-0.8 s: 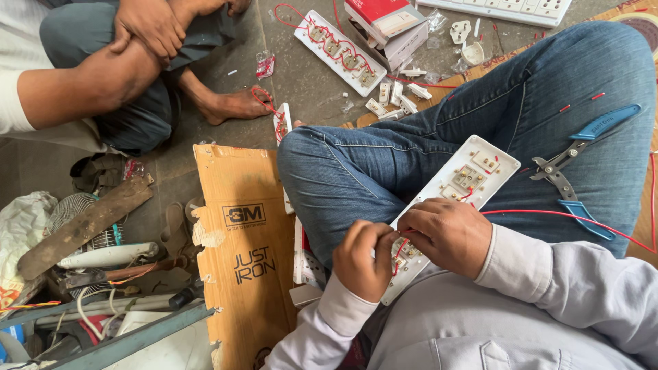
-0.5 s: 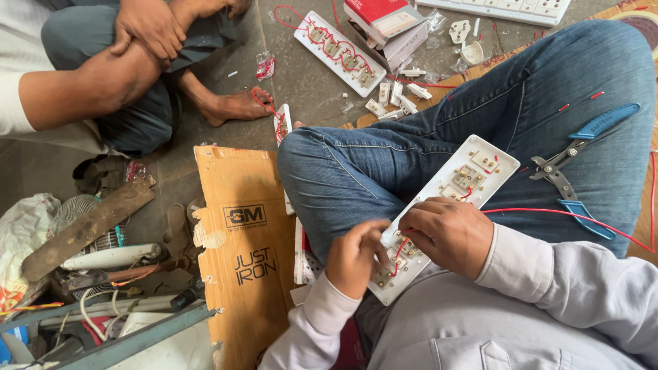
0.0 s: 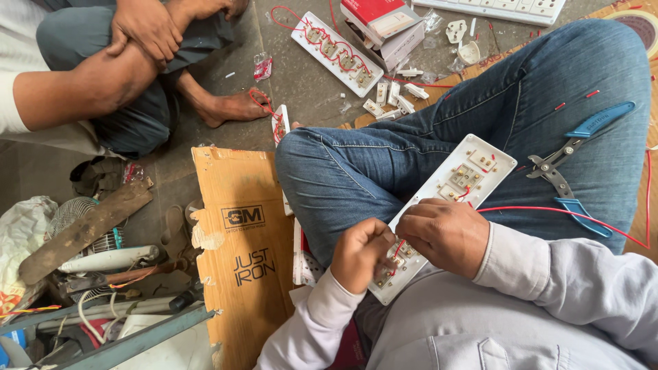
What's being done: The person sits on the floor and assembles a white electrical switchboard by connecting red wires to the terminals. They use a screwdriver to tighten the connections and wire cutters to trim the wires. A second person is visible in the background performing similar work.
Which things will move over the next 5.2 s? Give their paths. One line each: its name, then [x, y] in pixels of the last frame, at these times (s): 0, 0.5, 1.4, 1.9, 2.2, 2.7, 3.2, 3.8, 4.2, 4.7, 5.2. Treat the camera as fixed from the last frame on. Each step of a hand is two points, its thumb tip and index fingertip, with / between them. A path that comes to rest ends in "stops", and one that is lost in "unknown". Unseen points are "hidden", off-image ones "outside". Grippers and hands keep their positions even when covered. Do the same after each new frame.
white switchboard with open terminals: [440, 218] [435, 216] [407, 199] [445, 225] [457, 235] [475, 229] [481, 229] [481, 225] [481, 225] [484, 226] [467, 220]
long red wire: [543, 210] [551, 237] [639, 210] [613, 194] [610, 210] [567, 241] [554, 238] [631, 196] [631, 195] [452, 236] [515, 229]
left hand: [390, 234]/[390, 242] [398, 212]/[396, 213] [391, 147]/[380, 124] [393, 312]/[394, 303] [417, 253]/[410, 237] [416, 246]/[416, 238] [423, 245]/[412, 239] [424, 248]/[409, 238] [411, 241]/[415, 240] [411, 243]/[413, 238] [409, 242]/[407, 238]
right hand: [408, 242]/[404, 238] [417, 233]/[408, 222] [431, 198]/[428, 180] [446, 232]/[441, 213] [434, 248]/[433, 230] [444, 250]/[437, 243] [445, 252]/[444, 248] [437, 248]/[436, 248] [431, 245]/[432, 243] [440, 244]/[436, 221] [553, 275]/[543, 254]

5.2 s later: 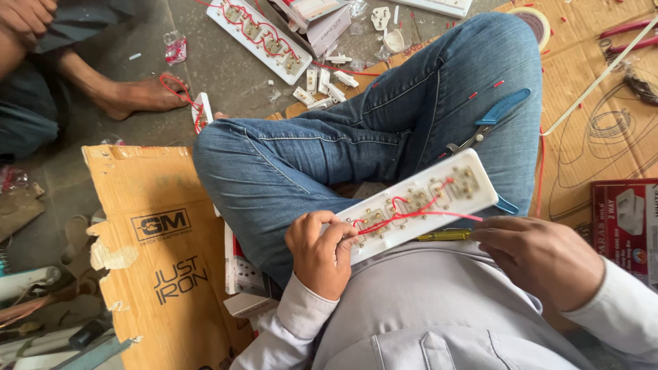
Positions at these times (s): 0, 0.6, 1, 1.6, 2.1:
white switchboard with open terminals: [407, 210] [364, 211] [365, 198] [361, 200] [357, 198]
long red wire: [450, 214] [429, 190] [428, 189] [393, 193] [421, 197]
yellow screwdriver: [442, 235] [438, 244] [374, 236] [363, 232] [362, 236]
left hand: [354, 238]/[352, 233] [344, 244]/[324, 206] [350, 236]/[348, 217] [351, 238]/[348, 222] [344, 238]/[347, 227]
right hand: [485, 253]/[475, 234] [459, 251]/[445, 235] [417, 250]/[394, 234] [410, 256]/[372, 233] [400, 249]/[390, 238]

